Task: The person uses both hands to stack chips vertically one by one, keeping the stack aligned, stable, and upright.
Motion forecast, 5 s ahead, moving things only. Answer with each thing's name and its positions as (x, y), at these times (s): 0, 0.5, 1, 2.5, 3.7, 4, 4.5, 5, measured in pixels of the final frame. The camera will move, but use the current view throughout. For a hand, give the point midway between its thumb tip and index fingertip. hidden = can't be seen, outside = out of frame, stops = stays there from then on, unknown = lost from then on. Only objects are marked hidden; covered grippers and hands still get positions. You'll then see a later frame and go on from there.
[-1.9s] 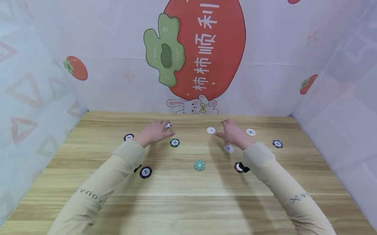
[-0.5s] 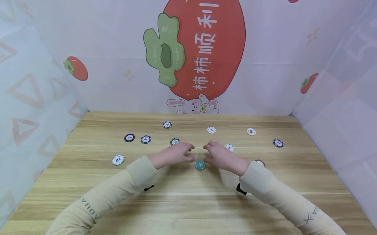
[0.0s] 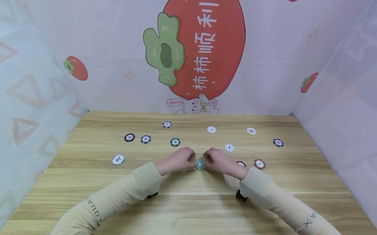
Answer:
teal green poker chip: (200, 164) (200, 165) (200, 166) (200, 184) (200, 188) stops
left hand: (193, 162) (195, 166) (196, 168) (196, 186) (197, 190) stops
right hand: (201, 161) (201, 165) (200, 167) (201, 185) (215, 175) (225, 172) (235, 169) (236, 168)

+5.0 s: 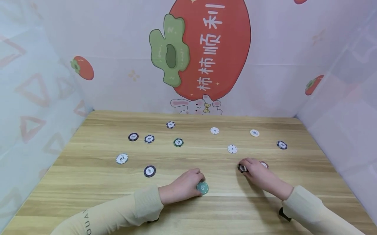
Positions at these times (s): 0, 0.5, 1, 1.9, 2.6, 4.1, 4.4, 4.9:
black poker chip with white center: (243, 168) (243, 168) (244, 170) (235, 175) (222, 177) (206, 187) stops
right hand: (239, 169) (238, 170) (241, 168) (235, 173) (222, 174) (207, 185) stops

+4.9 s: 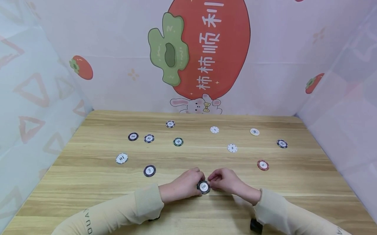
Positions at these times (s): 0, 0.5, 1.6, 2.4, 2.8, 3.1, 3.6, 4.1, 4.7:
red poker chip with white center: (263, 165) (263, 165) hidden (263, 165) (263, 165) (263, 165) (261, 166) (251, 167) (239, 170)
right hand: (207, 183) (218, 177) (249, 165) (259, 167) (258, 165) (258, 167) (257, 164) (248, 165) (235, 169)

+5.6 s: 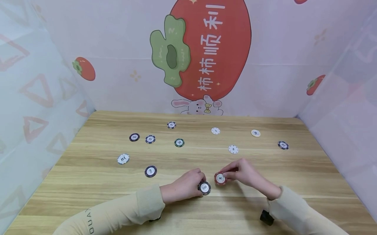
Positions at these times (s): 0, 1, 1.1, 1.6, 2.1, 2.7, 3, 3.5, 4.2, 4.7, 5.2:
red poker chip with white center: (220, 178) (208, 187) (208, 187) (206, 188) stops
right hand: (219, 176) (209, 184) (208, 184) (206, 185) (206, 184) (218, 164) (223, 156) (228, 151) (230, 150) stops

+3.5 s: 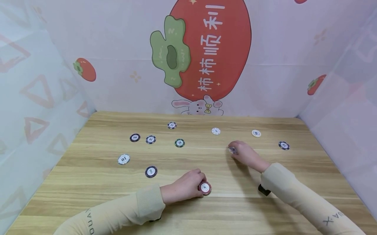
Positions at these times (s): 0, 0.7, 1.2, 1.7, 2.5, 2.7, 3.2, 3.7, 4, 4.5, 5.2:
white poker chip marked 5: (233, 150) (232, 149) (234, 150) (235, 153) (231, 162) (229, 165) (222, 173) (217, 177) (215, 181) (211, 183) (206, 187)
right hand: (228, 151) (230, 150) (231, 151) (232, 150) (227, 162) (225, 165) (219, 170) (215, 173) (213, 178) (211, 181) (206, 184)

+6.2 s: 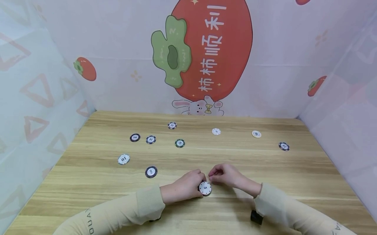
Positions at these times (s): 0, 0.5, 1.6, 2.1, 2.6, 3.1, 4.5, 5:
dark purple striped poker chip: (284, 147) (284, 147) (284, 147) hidden hidden hidden (275, 148) (267, 150)
right hand: (207, 179) (215, 164) (251, 145) (265, 142) (275, 142) (276, 143) (271, 147) (263, 149)

